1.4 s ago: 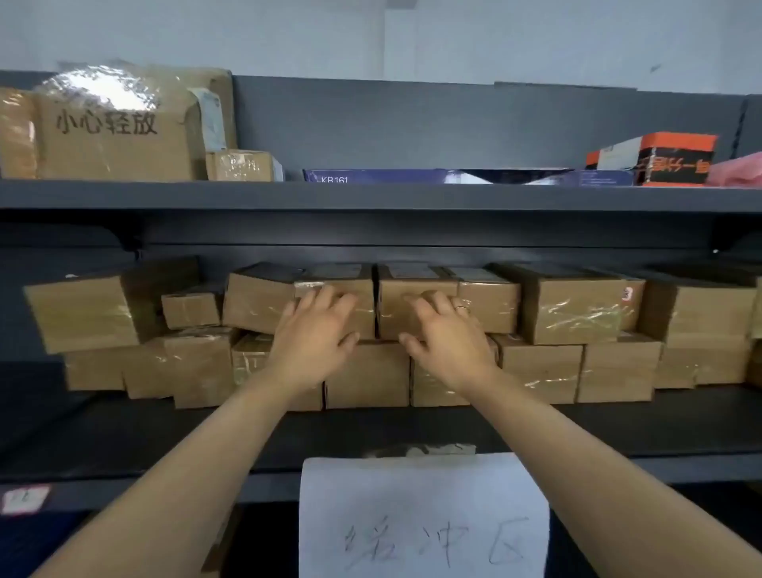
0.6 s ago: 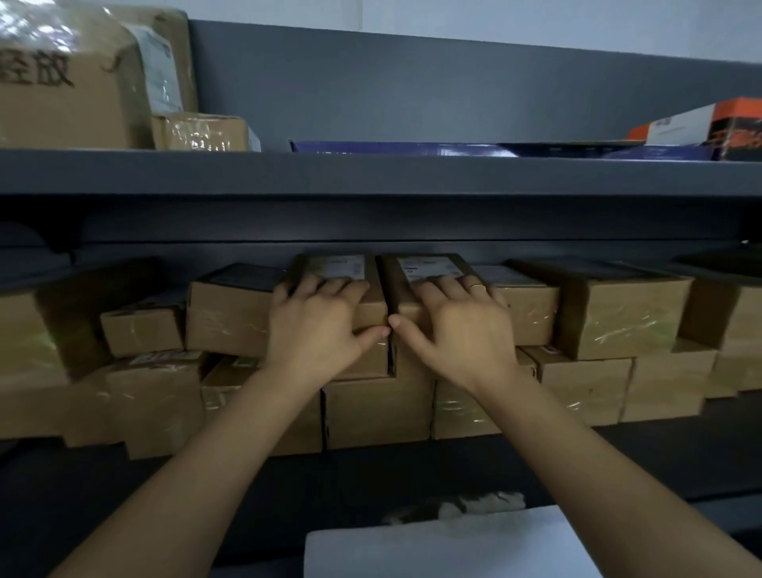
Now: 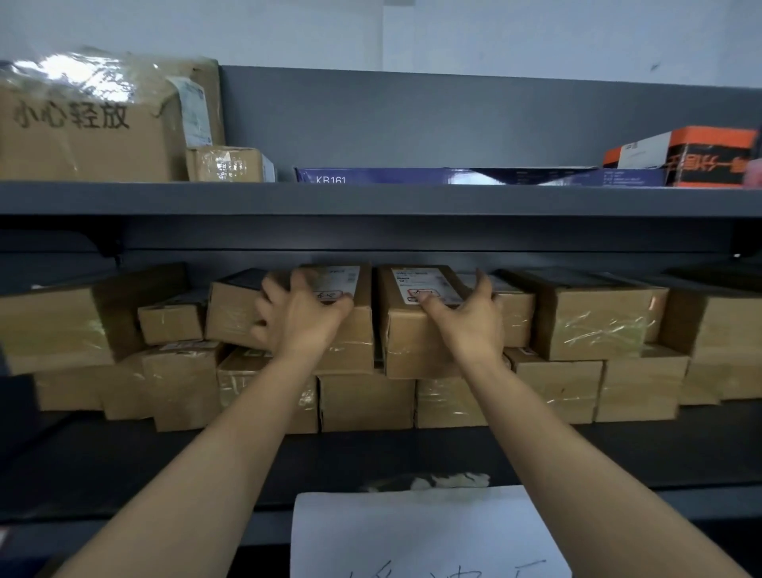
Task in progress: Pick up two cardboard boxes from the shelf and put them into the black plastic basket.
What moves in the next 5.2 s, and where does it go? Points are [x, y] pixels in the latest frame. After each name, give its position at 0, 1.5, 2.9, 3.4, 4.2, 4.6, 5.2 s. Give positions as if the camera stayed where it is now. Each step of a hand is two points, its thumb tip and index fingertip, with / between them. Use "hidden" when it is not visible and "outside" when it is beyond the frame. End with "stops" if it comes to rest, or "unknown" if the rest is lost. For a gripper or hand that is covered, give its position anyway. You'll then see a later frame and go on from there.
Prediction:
small cardboard box with yellowish label: [333, 316] [321, 355] hidden hidden outside outside outside
small cardboard box with white label: [426, 319] [443, 388] hidden hidden hidden hidden hidden
left hand: [346, 296]/[313, 276] [302, 350]/[263, 322] unknown
right hand: [420, 291]/[480, 268] [481, 387]/[486, 402] unknown

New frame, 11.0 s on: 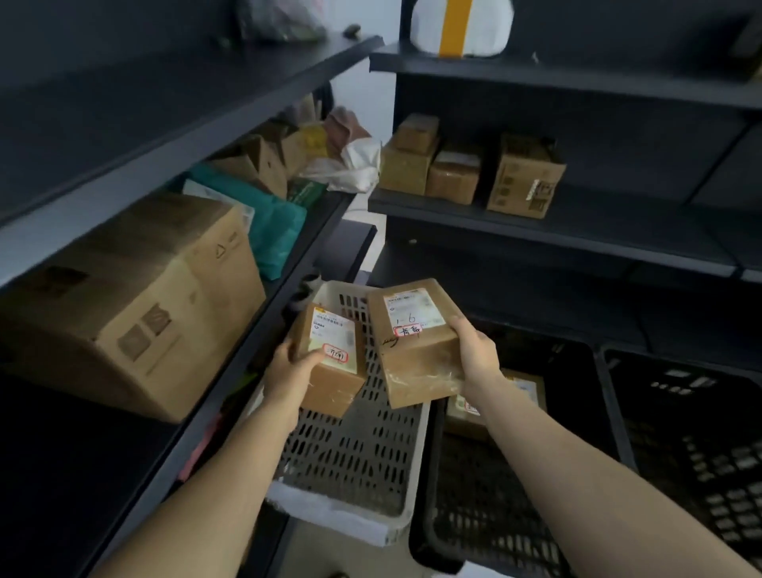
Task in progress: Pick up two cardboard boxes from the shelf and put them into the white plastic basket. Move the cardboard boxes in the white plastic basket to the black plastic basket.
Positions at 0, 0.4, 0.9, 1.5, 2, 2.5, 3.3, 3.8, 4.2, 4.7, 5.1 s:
small flat cardboard box: [330, 358] [347, 368] [335, 383] [350, 369] [336, 371] [337, 361] stops
cardboard box marked 1-6: [417, 341] [388, 327] [378, 358] [387, 354] [382, 357] [378, 355] [526, 306] outside [693, 452] [635, 438] [633, 438]
left hand: [322, 348]/[306, 338] [342, 347]/[330, 346] [352, 375]/[329, 373] [360, 384]/[358, 363] [335, 389]/[345, 365] [340, 378]/[339, 366] [509, 307]/[500, 292] [760, 439]/[718, 403] [678, 455]/[658, 426] [662, 413]/[665, 409] [644, 395]/[645, 391]
right hand: [448, 315]/[445, 332] [407, 313]/[418, 321] [389, 346]/[408, 350] [386, 352]/[411, 349] [390, 350]/[410, 350] [394, 349]/[412, 348] [559, 315]/[558, 315] outside [717, 476]/[727, 472] [638, 468]/[649, 440] [617, 457]/[608, 420]

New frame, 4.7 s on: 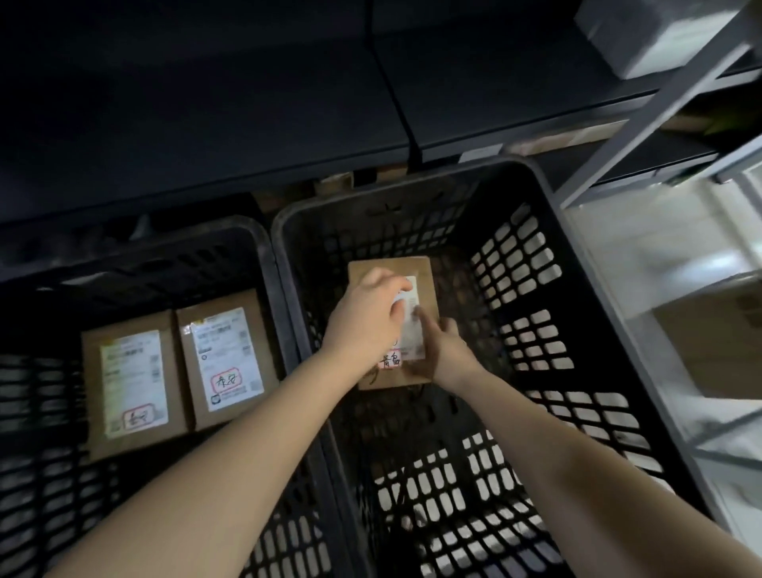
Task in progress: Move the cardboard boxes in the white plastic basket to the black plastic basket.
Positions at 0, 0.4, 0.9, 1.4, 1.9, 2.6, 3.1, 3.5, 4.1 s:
small cardboard box with yellowish label: [133, 384] [133, 384] [133, 384] [133, 384] [133, 384] [133, 384] [141, 376] [148, 374] [152, 376]
cardboard box marked 1-6: [395, 319] [393, 321] [409, 320] [397, 322] [371, 325] [354, 325] stops
left hand: [399, 294]/[406, 277] [359, 282]/[366, 267] [396, 358]/[386, 324] [382, 362]/[371, 335] [373, 345]/[375, 320] [154, 418]/[141, 376] [162, 412]/[132, 366] [188, 399]/[150, 346] [160, 399]/[141, 356]
right hand: [404, 363]/[417, 306] [377, 361]/[361, 306] [381, 327]/[392, 260] [408, 319]/[439, 264] [390, 304]/[388, 271] [200, 382]/[201, 343] [188, 386]/[222, 317] [191, 389]/[223, 309] [184, 411]/[199, 320]

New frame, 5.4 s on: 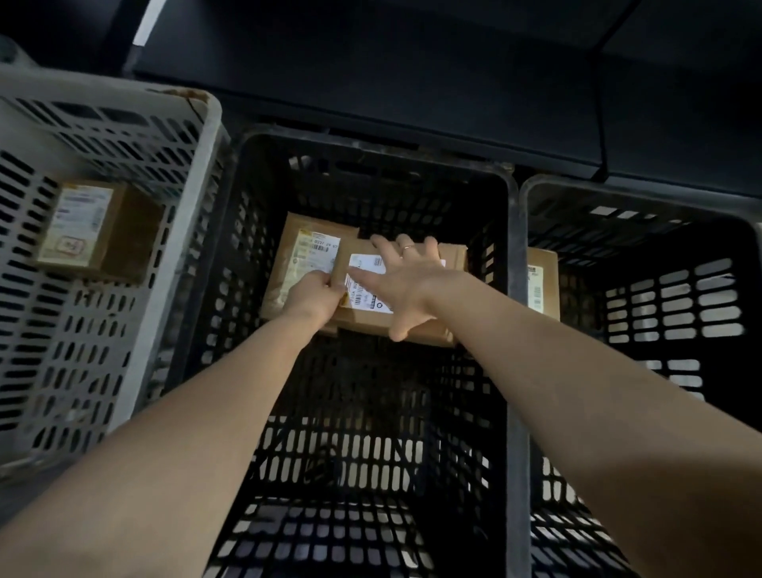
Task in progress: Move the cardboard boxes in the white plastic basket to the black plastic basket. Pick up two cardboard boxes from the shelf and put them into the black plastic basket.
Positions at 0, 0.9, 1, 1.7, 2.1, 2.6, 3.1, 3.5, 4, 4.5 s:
small cardboard box with white label: [398, 290] [401, 261] [401, 262] [394, 376] stops
left hand: [341, 278]/[341, 280] [347, 288]/[357, 235] [353, 292]/[358, 234] outside unknown
right hand: [397, 336]/[347, 264] [406, 312]/[397, 243] [407, 314]/[398, 245] [125, 341]/[47, 229] unknown

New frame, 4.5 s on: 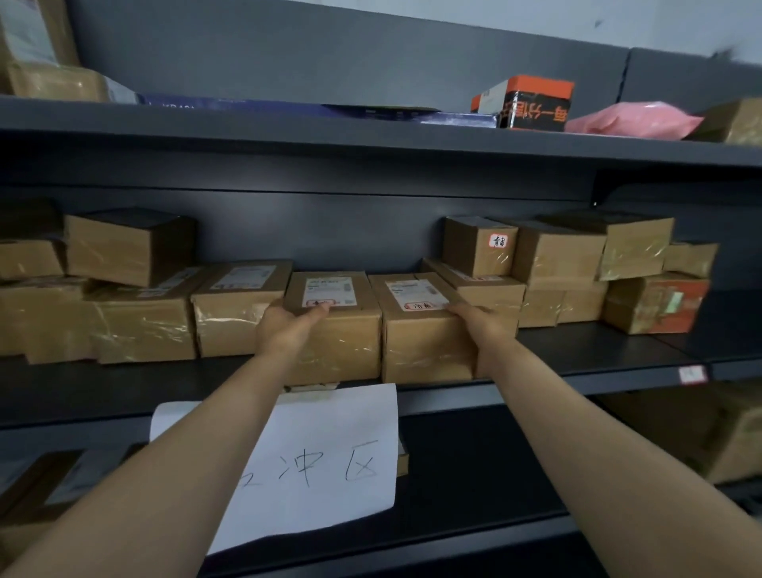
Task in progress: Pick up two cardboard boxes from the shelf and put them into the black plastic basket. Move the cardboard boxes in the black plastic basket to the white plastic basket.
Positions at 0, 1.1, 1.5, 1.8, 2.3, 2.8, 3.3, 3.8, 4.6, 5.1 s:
taped cardboard box with white label: [331, 325] [615, 373] outside outside outside outside outside outside outside outside
taped cardboard box with white label: [426, 325] outside outside outside outside outside outside outside outside outside
left hand: [329, 299]/[302, 304] [688, 347]/[627, 321] outside outside outside outside outside outside outside outside
right hand: [443, 303]/[454, 312] outside outside outside outside outside outside outside outside outside

